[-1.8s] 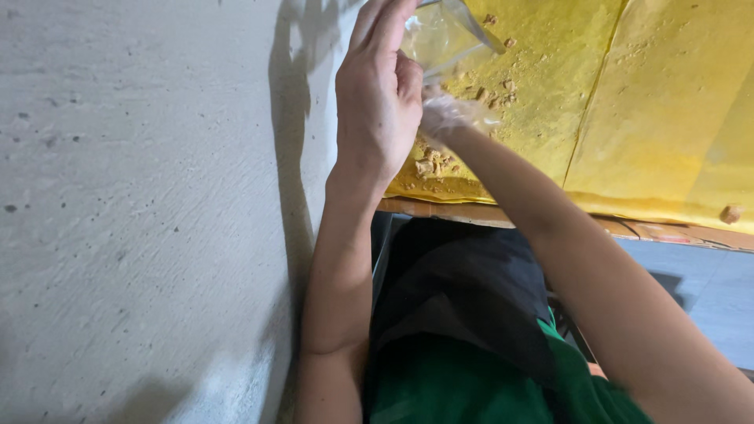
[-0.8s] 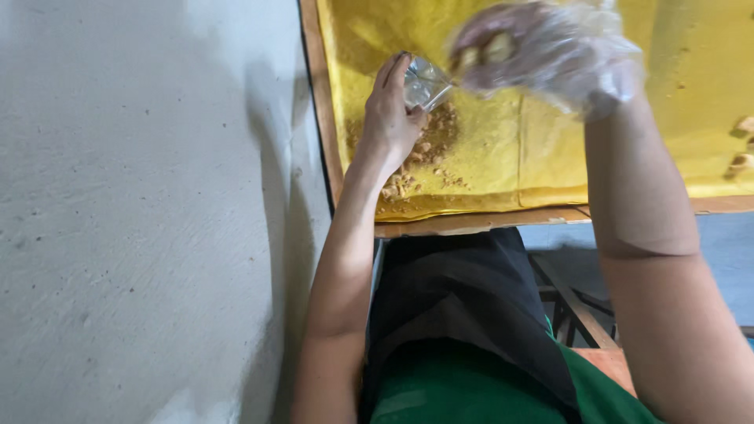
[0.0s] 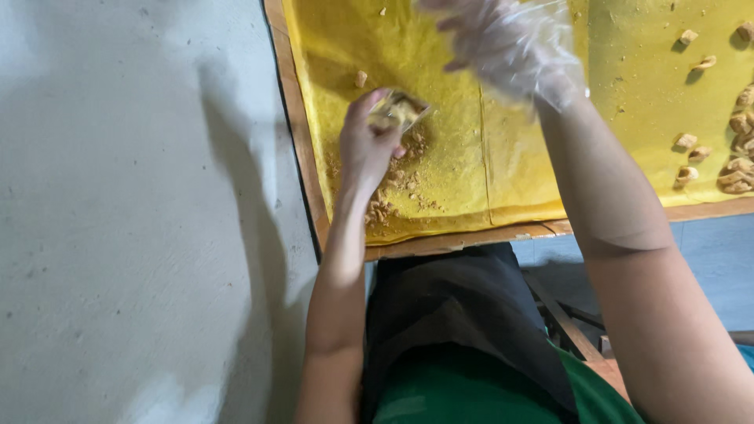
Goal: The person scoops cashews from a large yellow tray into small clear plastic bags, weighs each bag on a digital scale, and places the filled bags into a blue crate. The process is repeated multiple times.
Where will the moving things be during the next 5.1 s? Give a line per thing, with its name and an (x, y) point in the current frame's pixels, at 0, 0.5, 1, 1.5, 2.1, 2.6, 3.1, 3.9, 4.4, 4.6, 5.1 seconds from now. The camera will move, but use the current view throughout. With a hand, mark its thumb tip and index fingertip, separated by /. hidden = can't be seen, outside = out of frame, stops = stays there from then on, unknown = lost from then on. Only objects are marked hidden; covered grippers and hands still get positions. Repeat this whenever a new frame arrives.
clear plastic zip bag: (399, 112) (297, 118) (303, 137) (321, 152) (332, 162) (341, 157) (401, 139) (420, 156) (426, 146) (504, 165) outside
left hand: (398, 129)/(381, 88) (296, 146)/(263, 103) (301, 166)/(272, 132) (323, 171)/(295, 136) (332, 181)/(307, 144) (342, 180)/(314, 138) (406, 170)/(379, 120) (409, 169)/(406, 122) (409, 157)/(432, 120) (470, 175)/(515, 144) outside
right hand: (456, 29)/(441, 4) (440, 65)/(440, 64) (377, 125)/(361, 118) (394, 199)/(376, 195) (365, 203)/(369, 200) (389, 207)/(379, 201) (390, 160)/(382, 136) (573, 90)/(572, 83) (544, 216)/(546, 203) (591, 276)/(592, 267) outside

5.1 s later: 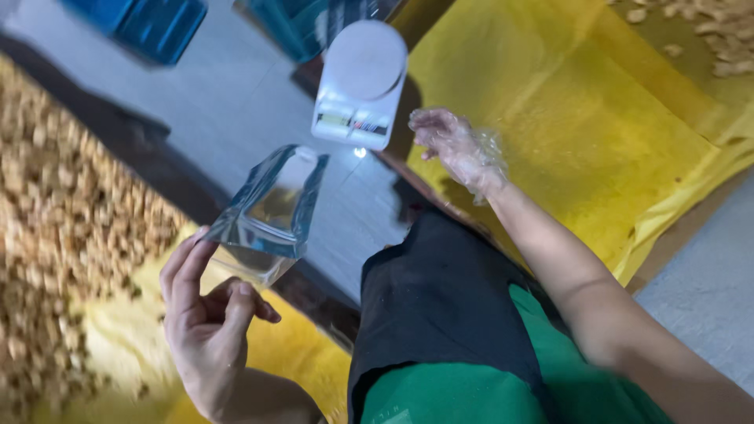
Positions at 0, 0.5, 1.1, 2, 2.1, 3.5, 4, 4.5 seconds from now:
clear plastic zip bag: (269, 218) (464, 57) (593, 39) (644, 31) (646, 43) (573, 44) (576, 48) (571, 53)
left hand: (244, 285)/(214, 239) (434, 75)/(462, 17) (553, 51)/(580, 16) (620, 44)/(652, 4) (627, 56)/(657, 17) (545, 51)/(569, 20) (545, 55)/(565, 27) (540, 59)/(560, 30)
right hand: (419, 132)/(417, 117) (575, 123)/(607, 119) (704, 60)/outside outside outside (749, 72)/outside (698, 97)/(701, 94) (715, 76)/(724, 70)

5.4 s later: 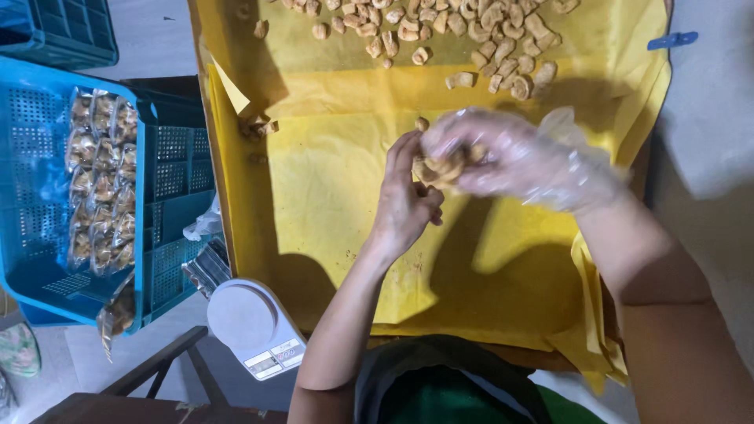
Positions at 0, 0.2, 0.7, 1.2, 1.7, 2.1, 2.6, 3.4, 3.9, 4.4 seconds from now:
clear plastic zip bag: (434, 177) (434, 191) (403, 206) (365, 220) (370, 214) (369, 213) (369, 213) (385, 240) (381, 261) (358, 248)
left hand: (430, 198)/(419, 136) (440, 208)/(426, 152) (388, 230)/(390, 181) (351, 249)/(344, 196) (360, 250)/(354, 201) (359, 248)/(352, 200) (361, 243)/(352, 198) (383, 264)/(370, 224) (369, 294)/(371, 244) (348, 288)/(339, 241)
right hand: (469, 178)/(446, 149) (454, 204)/(415, 183) (522, 159)/(519, 129) (475, 88)/(471, 70) (425, 3)/outside (415, 25)/(413, 18) outside (403, 288)/(375, 277) (433, 257)/(420, 244) (500, 71)/(498, 68)

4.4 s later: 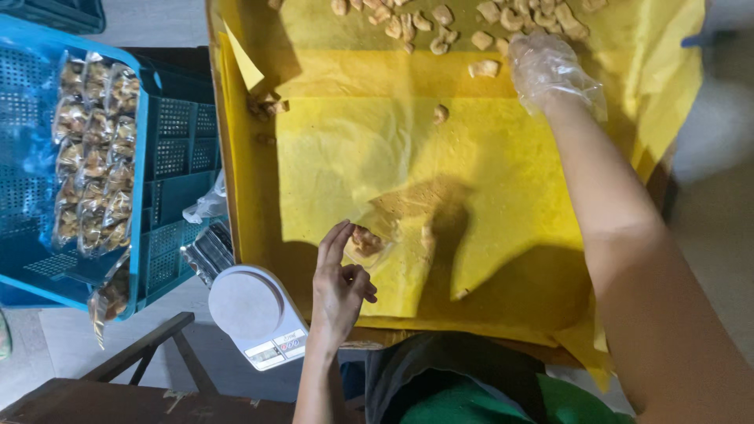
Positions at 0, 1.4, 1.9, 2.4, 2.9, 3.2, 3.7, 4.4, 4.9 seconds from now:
clear plastic zip bag: (370, 237) (353, 252) (354, 247) (360, 241) (283, 322) (213, 354) (208, 361) stops
single cashew: hidden hidden hidden hidden hidden (427, 288) (427, 288) (346, 298) hidden
left hand: (359, 277)/(351, 229) (346, 301)/(338, 253) (346, 295)/(335, 243) (353, 268)/(345, 229) (269, 358)/(255, 319) (180, 379)/(157, 346) (169, 387)/(143, 369) outside outside

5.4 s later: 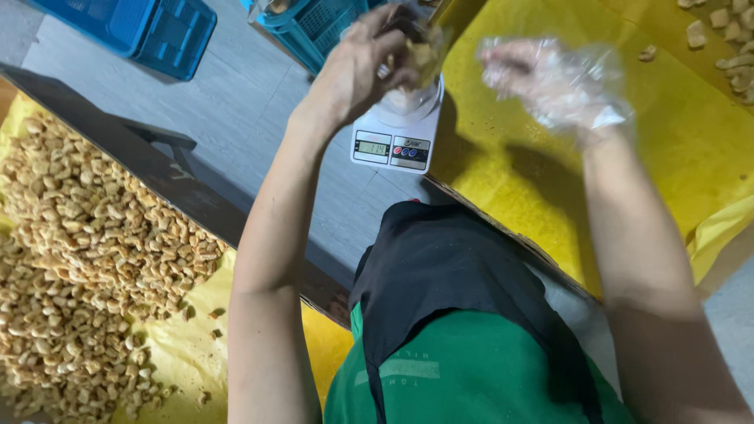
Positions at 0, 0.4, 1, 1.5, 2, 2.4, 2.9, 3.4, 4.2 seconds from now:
clear plastic zip bag: (413, 65) (419, 38) (462, 22) (464, 17) (453, 77) (530, 88) (533, 52) (528, 60) (522, 56)
left hand: (412, 68)/(397, 42) outside outside outside (415, 78)/(427, 59) (522, 55)/(541, 39) (506, 71)/(525, 49) (517, 79)/(511, 66) (514, 81)/(521, 45)
right hand: (484, 80)/(482, 61) (489, 107)/(467, 95) (512, 76)/(484, 64) (510, 84)/(486, 58) (517, 104)/(491, 87) (547, 110)/(533, 102) outside outside (555, 74)/(540, 49)

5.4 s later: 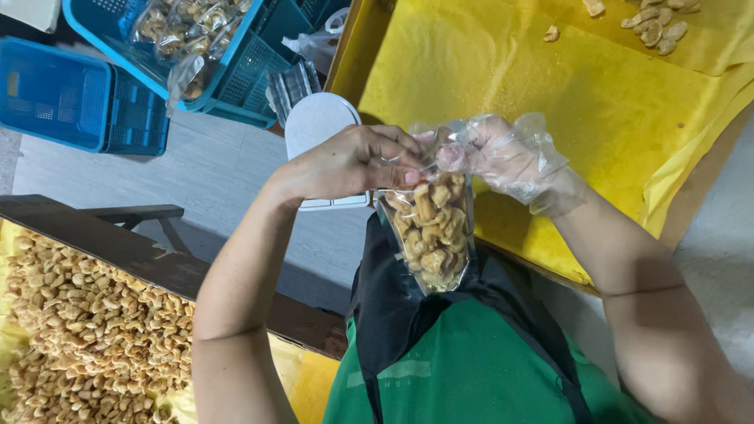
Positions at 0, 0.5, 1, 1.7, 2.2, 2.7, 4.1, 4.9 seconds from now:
clear plastic zip bag: (431, 218) (422, 228) (418, 207) (407, 206) (386, 194) (191, 0) hidden hidden
left hand: (414, 180)/(420, 171) (410, 187)/(407, 183) (404, 139)/(405, 117) (360, 157)/(347, 154) (348, 143)/(375, 129) (178, 10)/outside outside outside
right hand: (438, 160)/(421, 148) (419, 177)/(411, 166) (433, 131)/(427, 121) (436, 137)/(433, 146) (413, 115)/(399, 108) (372, 95)/(366, 85) outside outside

